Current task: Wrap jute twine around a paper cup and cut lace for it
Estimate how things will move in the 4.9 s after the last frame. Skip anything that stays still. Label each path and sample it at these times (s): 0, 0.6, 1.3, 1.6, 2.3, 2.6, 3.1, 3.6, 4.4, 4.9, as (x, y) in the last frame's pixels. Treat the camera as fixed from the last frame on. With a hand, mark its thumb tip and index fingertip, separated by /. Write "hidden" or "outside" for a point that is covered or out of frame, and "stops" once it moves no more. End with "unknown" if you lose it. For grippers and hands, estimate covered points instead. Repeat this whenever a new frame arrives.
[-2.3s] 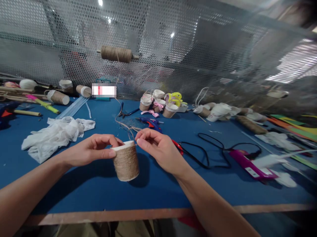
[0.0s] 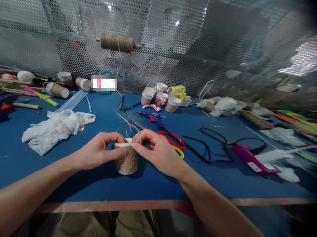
twine-wrapped paper cup: (126, 157) (127, 157) (130, 158) (130, 155) (126, 149) (124, 138) (126, 141) stops
blue hot glue gun: (154, 118) (154, 118) (154, 118) (154, 114) (160, 118) (166, 123) (157, 137) (159, 142) (163, 144) (161, 145)
jute twine strand: (127, 122) (128, 123) (101, 119) (104, 123) (107, 124) (109, 120) (111, 119) stops
left hand: (128, 150)/(123, 153) (129, 149)/(123, 153) (127, 148)/(122, 151) (126, 146)/(121, 149) (122, 146)/(117, 147) (120, 134)/(115, 137) (121, 136)/(117, 140) (122, 137)/(118, 142) stops
right hand: (132, 144)/(137, 146) (130, 144)/(135, 147) (108, 112)/(108, 114) (153, 112)/(153, 110) (149, 124)/(149, 124) (153, 131)/(161, 142) (148, 144)/(156, 157) (152, 147)/(149, 150) (157, 153)/(146, 153) (157, 154)/(146, 153)

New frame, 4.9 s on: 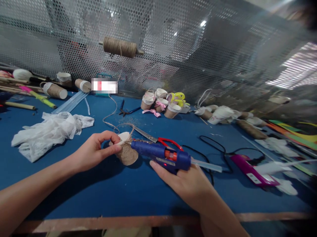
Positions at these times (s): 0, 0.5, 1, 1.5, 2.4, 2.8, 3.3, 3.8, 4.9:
right hand: (158, 164)/(147, 162) (158, 160)/(150, 158) (156, 160)/(150, 160) (156, 157)/(150, 152) (155, 157)/(150, 155) (155, 157)/(151, 157) (154, 158)/(149, 152) (153, 164)/(149, 163) (156, 156)/(153, 157)

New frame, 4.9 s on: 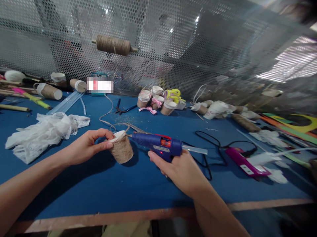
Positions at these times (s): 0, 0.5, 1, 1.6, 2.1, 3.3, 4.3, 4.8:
blue hot glue gun: (158, 145) (159, 145) (160, 148) (159, 146) (159, 147) (160, 148) (159, 147) (157, 153)
jute twine strand: (108, 124) (109, 123) (111, 121) (113, 119) (115, 119) (125, 120) stops
right hand: (150, 151)/(148, 153) (150, 152)/(149, 157) (150, 154)/(149, 158) (149, 153)/(147, 153) (149, 155)/(147, 155) (150, 154)/(148, 157) (150, 153)/(149, 157) (145, 160)/(143, 165)

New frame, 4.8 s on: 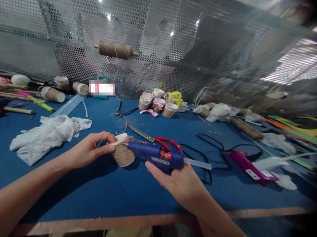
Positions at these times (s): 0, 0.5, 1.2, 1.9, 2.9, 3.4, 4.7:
twine-wrapped paper cup: (122, 151) (122, 151) (122, 150) hidden (107, 165) (106, 164) (109, 171)
blue hot glue gun: (158, 156) (156, 157) (159, 147) (158, 119) (150, 126) stops
jute twine strand: (125, 121) (125, 121) (125, 121) hidden (121, 127) stops
right hand: (146, 164)/(144, 168) (146, 165)/(142, 165) (150, 155)/(151, 159) (153, 123)/(157, 130) (130, 137)/(132, 148) (130, 147)/(137, 154) (127, 154)/(127, 155)

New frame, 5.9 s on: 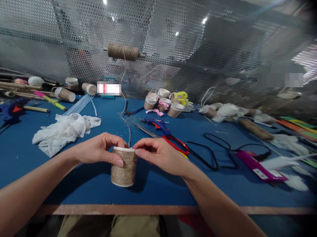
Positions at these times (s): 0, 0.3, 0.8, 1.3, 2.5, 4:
twine-wrapped paper cup: (124, 167) (125, 162) (128, 141) (127, 140) (126, 148) (131, 152)
blue hot glue gun: (158, 125) (158, 125) (158, 125) (158, 125) (158, 125) (160, 111)
jute twine strand: (129, 130) (130, 129) (126, 116) (122, 114) (129, 121) (121, 123)
left hand: (125, 164)/(121, 160) (125, 167)/(127, 153) (131, 147)/(132, 137) (136, 148)/(132, 140) (127, 147)/(126, 149) (127, 149)/(121, 151)
right hand: (135, 151)/(132, 152) (135, 151)/(135, 155) (140, 136)/(140, 140) (138, 136)/(138, 139) (137, 141)/(132, 138) (161, 121)/(161, 116)

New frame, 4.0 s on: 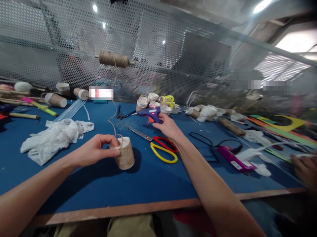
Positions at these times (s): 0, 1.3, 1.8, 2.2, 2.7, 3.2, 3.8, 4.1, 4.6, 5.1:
twine-wrapped paper cup: (124, 153) (121, 145) stops
blue hot glue gun: (151, 114) (151, 146) (152, 146) (152, 147) (155, 147) (153, 147) (152, 148) (155, 146) (155, 142) (155, 141)
left hand: (120, 151)/(115, 152) (119, 140)/(113, 144) (119, 142)/(114, 145) stops
right hand: (151, 123)/(152, 118) (145, 157)/(137, 153) (148, 155)/(139, 154) (147, 154)/(140, 153) (156, 155)/(141, 154) (148, 153)/(141, 150) (147, 154)/(140, 153) (152, 154)/(142, 153) (154, 153)/(143, 150) (148, 148)/(147, 152)

